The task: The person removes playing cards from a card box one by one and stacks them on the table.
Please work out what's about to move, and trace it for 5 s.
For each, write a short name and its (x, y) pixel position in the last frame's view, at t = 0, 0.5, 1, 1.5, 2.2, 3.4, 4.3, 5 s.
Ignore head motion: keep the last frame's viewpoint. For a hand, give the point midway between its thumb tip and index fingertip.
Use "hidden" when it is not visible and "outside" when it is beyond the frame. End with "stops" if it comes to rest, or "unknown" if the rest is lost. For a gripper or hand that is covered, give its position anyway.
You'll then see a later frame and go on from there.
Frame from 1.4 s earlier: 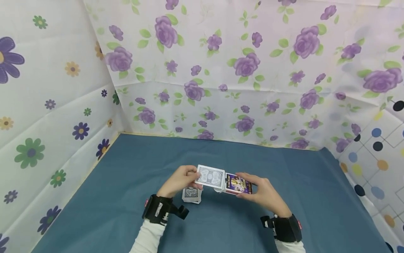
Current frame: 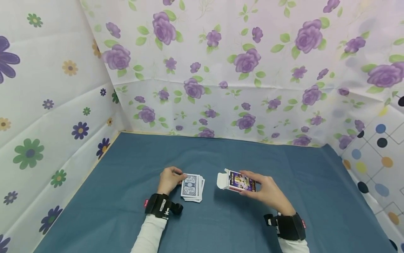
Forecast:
purple playing card box: (241, 181) (240, 182) (235, 185) (231, 187) stops
blue-backed playing card: hidden hidden hidden hidden (208, 186) (183, 184) (190, 190) (190, 190)
left hand: (183, 174) (183, 171) (216, 182) (215, 188) (205, 183) (181, 171) (186, 170) (215, 188)
right hand: (237, 180) (235, 181) (229, 183) stops

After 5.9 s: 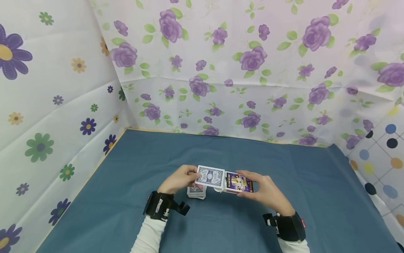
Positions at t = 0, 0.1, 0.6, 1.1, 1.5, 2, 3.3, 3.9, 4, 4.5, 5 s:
blue-backed playing card: (210, 176) (207, 177) (196, 174) (189, 174) (192, 176) (194, 182) (194, 182) (194, 182) (194, 182) (194, 182) hidden
blue-backed playing card: hidden hidden hidden hidden hidden hidden hidden (215, 177) (213, 176) (200, 170) (189, 176)
left hand: (199, 175) (198, 174) (190, 168) (187, 166) (187, 169) (187, 173) (217, 186) (205, 178) (203, 176) (191, 167) (187, 165)

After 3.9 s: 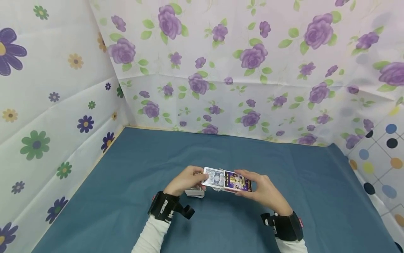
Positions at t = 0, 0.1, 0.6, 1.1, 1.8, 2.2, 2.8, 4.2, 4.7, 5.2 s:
blue-backed playing card: (214, 178) (212, 177) (199, 170) (188, 176) (190, 179) (190, 180) (193, 187) stops
blue-backed playing card: hidden hidden hidden hidden hidden hidden hidden (207, 181) (197, 176) (182, 173)
left hand: (204, 177) (202, 175) (190, 166) (186, 164) (184, 168) (184, 170) (186, 167) (210, 182) (199, 173) (186, 163)

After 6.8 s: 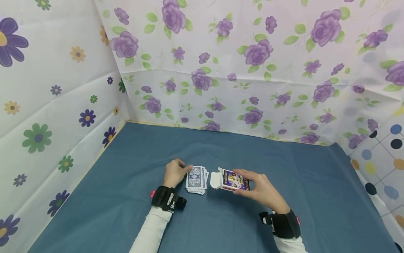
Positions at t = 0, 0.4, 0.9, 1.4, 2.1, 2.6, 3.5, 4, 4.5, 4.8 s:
purple playing card box: (235, 181) (235, 181) (235, 181) (237, 181) (241, 179) (246, 177) (246, 177) (242, 179) (238, 181) (237, 182)
blue-backed playing card: hidden hidden hidden (220, 178) (212, 157) (207, 169) (205, 174) stops
left hand: (188, 165) (212, 175) (218, 183) (215, 181) (188, 162) (185, 165) (188, 162) (222, 179) (219, 183) (219, 184)
right hand: (230, 179) (229, 179) (231, 179) (232, 179) (236, 177) (241, 175) (241, 175) (238, 177) (233, 179) (233, 179)

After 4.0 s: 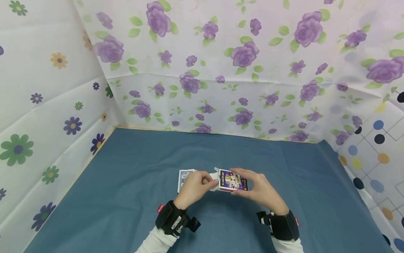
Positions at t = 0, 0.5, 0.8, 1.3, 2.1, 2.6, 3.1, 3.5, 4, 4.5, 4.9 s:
blue-backed playing card: hidden hidden hidden (213, 179) (209, 175) (196, 166) (192, 173) (190, 175) (185, 180) (189, 181) (188, 177)
left hand: (213, 182) (211, 186) (210, 187) (207, 183) (196, 176) (187, 166) (181, 166) (179, 168) (177, 169) (182, 172) (184, 171)

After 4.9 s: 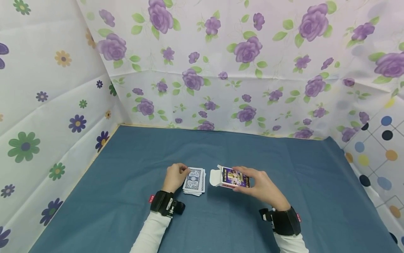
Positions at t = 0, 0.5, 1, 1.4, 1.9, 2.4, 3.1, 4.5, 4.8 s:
blue-backed playing card: hidden hidden hidden (215, 172) (199, 163) (191, 171) (191, 178) (191, 173) (191, 173)
left hand: (187, 168) (213, 175) (214, 183) (208, 175) (188, 159) (183, 164) (185, 170) (215, 181) (217, 180)

